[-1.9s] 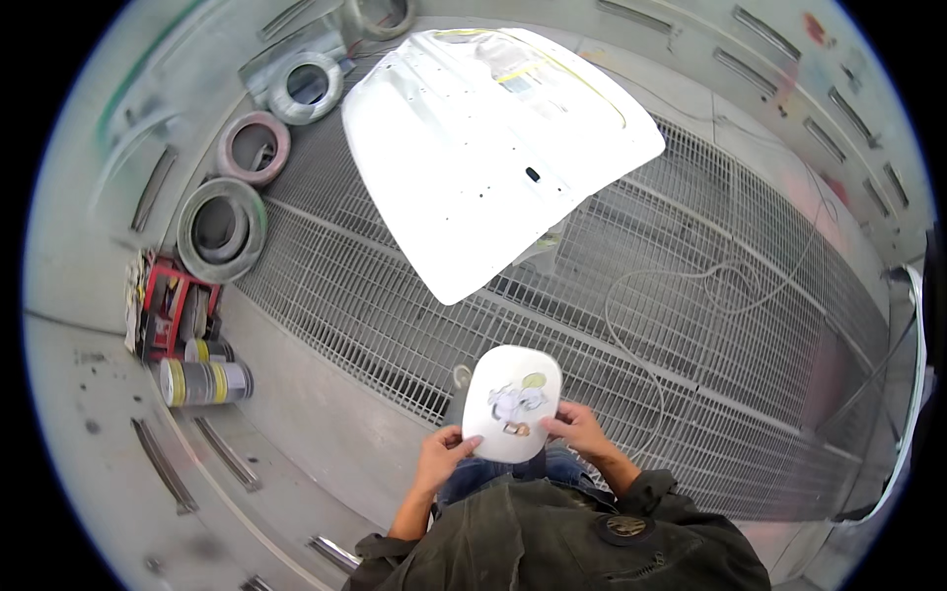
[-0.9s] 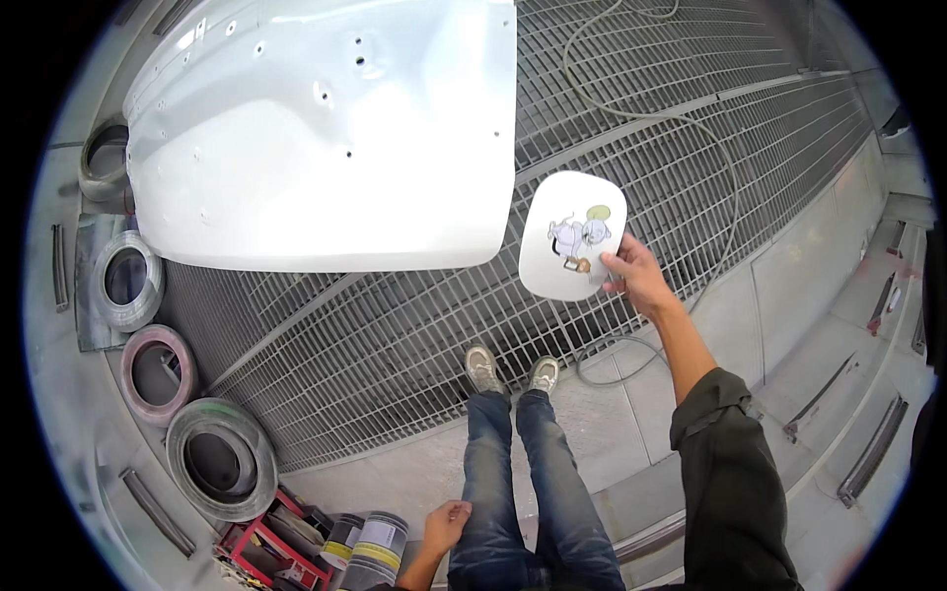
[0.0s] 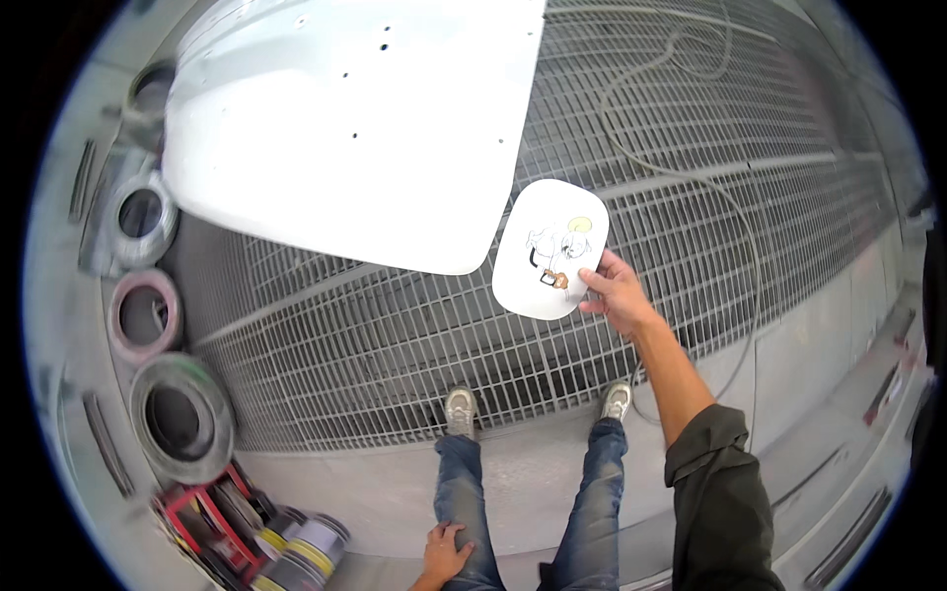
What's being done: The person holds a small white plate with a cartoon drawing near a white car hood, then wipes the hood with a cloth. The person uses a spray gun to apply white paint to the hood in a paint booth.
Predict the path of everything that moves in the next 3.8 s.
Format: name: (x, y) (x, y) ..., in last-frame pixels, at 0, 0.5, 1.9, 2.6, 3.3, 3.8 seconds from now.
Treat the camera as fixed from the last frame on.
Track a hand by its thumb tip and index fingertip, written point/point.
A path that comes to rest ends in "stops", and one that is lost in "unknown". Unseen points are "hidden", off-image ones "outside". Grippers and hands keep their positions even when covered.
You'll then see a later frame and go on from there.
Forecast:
small white plate with cartoon drawing: (550, 248) (544, 248) (559, 226) (553, 233) (521, 255) (631, 179)
left hand: (474, 548)/(462, 529) (551, 564)/(535, 555) (580, 545)/(564, 541) (575, 544)/(559, 538) (638, 563)/(618, 560) (654, 547)/(640, 541)
right hand: (582, 272)/(578, 253) (577, 270)/(569, 253) (587, 248)/(584, 234) (583, 254)/(578, 239) (551, 275)/(546, 260) (666, 196)/(657, 182)

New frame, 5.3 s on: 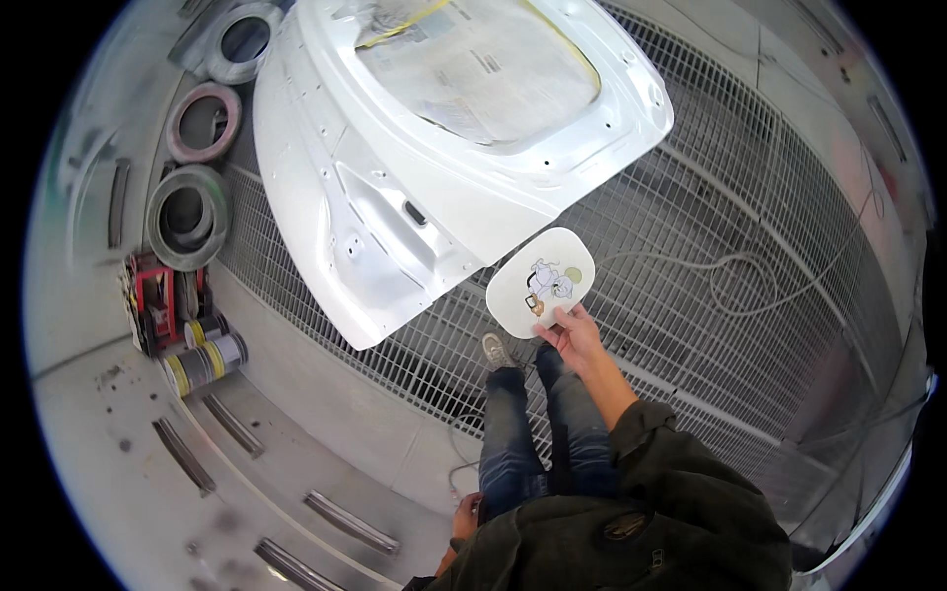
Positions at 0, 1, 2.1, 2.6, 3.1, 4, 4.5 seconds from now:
small white plate with cartoon drawing: (540, 282) (604, 347) (541, 268) stops
left hand: (482, 503)/(479, 495) (625, 367)/(610, 359) (574, 272)/(562, 277) stops
right hand: (557, 309)/(554, 298) (634, 319)/(616, 303) (782, 190)/(776, 187) (778, 192)/(772, 190) stops

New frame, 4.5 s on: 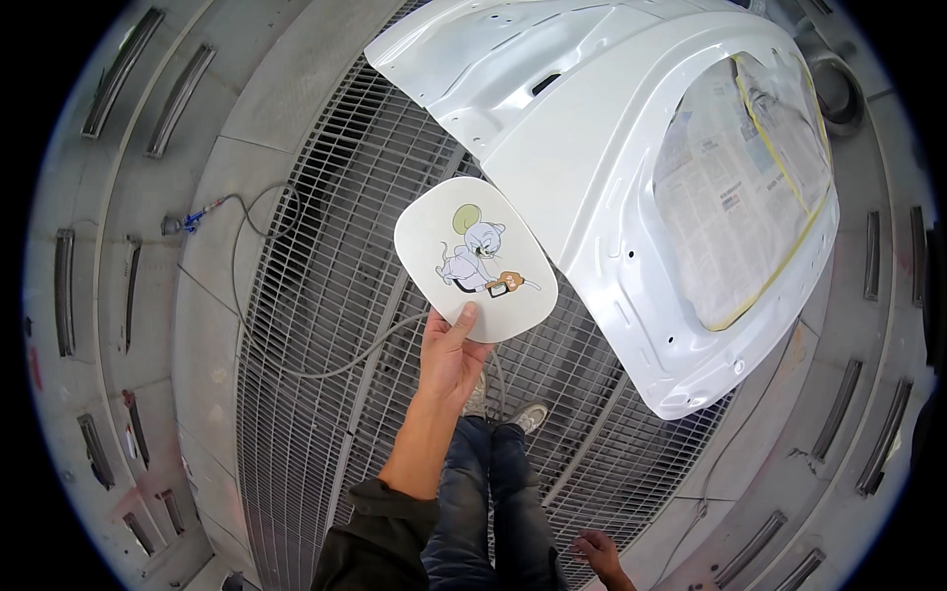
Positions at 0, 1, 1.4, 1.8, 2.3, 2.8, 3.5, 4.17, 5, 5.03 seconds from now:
right hand: (581, 541)/(580, 534) (583, 538)/(582, 531) (608, 532)/(606, 524) (635, 544)/(636, 535) (638, 552)/(640, 542) (640, 554)/(643, 543) (640, 558)/(643, 547) (638, 555)/(642, 546) (633, 554)/(635, 545) (632, 553)/(634, 544)

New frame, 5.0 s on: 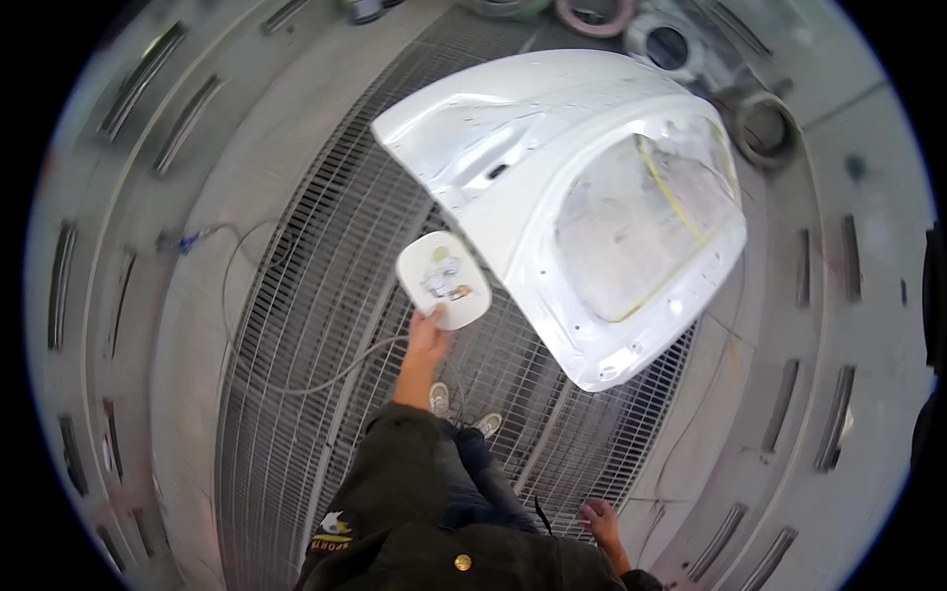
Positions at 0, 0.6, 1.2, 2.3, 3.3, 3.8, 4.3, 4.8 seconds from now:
small white plate with cartoon drawing: (444, 281) (551, 390) (669, 448) (635, 374) (624, 363) (652, 364) (741, 299) (744, 244)
left hand: (440, 307)/(433, 295) (529, 406)/(532, 390) (660, 467)/(656, 453) (674, 509)/(651, 506) (666, 504)/(645, 503) (659, 505)/(642, 503) (677, 468)/(665, 463) (751, 426)/(743, 422)
right hand: (584, 508)/(585, 503) (585, 481)/(581, 475) (680, 454)/(672, 447) (644, 388)/(636, 375) (633, 377)/(623, 363) (665, 374)/(654, 358) (749, 304)/(742, 296) (753, 243)/(747, 239)

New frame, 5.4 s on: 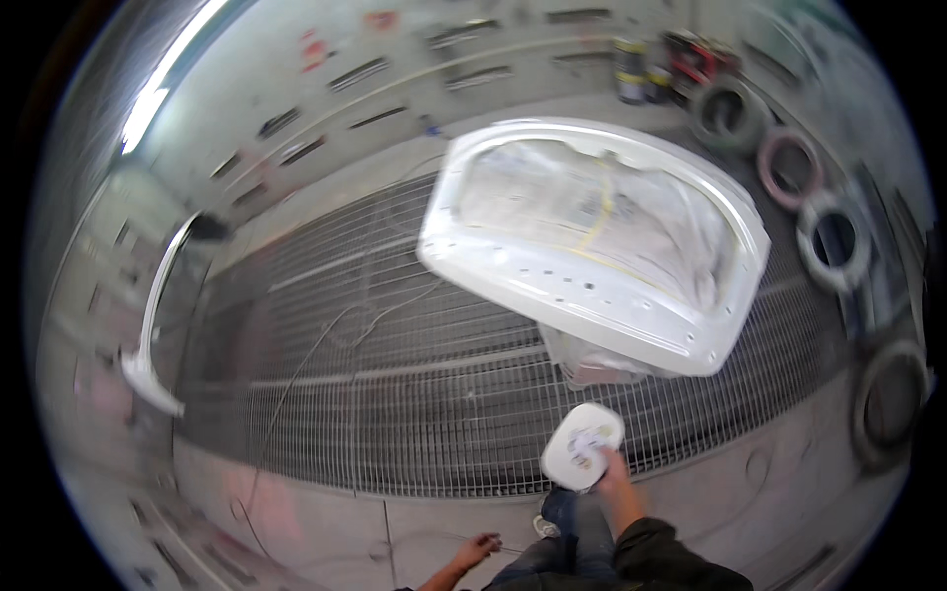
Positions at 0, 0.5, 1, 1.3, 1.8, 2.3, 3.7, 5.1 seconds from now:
small white plate with cartoon drawing: (583, 446) (416, 534) (319, 402) (282, 375) (262, 296) (301, 210) (464, 133) (478, 141)
left hand: (490, 546)/(493, 542) (390, 529)/(403, 526) (317, 415)/(323, 413) (287, 387)/(289, 387) (247, 296)/(253, 299) (291, 215)/(295, 217) (464, 125)/(469, 129) (477, 131)/(484, 136)
right hand: (593, 451)/(584, 443) (421, 525)/(420, 519) (328, 390)/(331, 393) (289, 361)/(295, 365) (271, 286)/(276, 291) (309, 204)/(312, 210) (425, 149)/(431, 156) (383, 170)/(384, 174)

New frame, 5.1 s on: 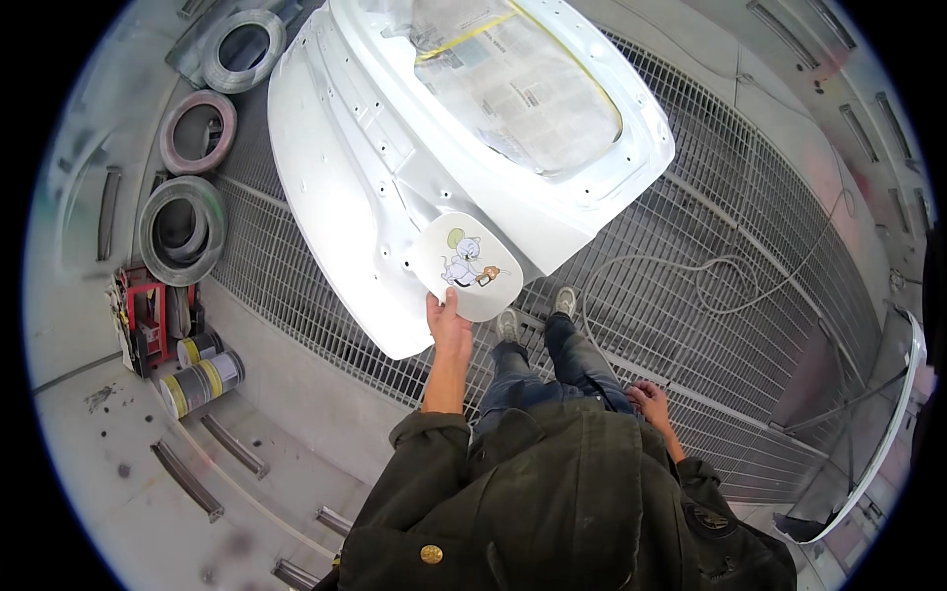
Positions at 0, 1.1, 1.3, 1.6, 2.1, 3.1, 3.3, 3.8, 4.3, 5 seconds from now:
small white plate with cartoon drawing: (468, 266) (471, 258) (471, 273) (450, 358) (388, 395) (420, 378) stops
left hand: (452, 290)/(446, 278) (452, 276)/(449, 261) (454, 292)/(452, 275) (431, 370)/(433, 349) (373, 393)/(384, 380) (409, 367)/(419, 363) (407, 368)/(419, 362) (400, 374)/(412, 371) stops
right hand: (634, 388)/(633, 385) (567, 471)/(570, 465) (539, 482)/(542, 476) (457, 510)/(459, 505) (348, 479)/(350, 477) (286, 467)/(287, 465) (288, 468)/(289, 467) (283, 440)/(284, 439) (280, 427)/(280, 424) (275, 420)/(275, 418)

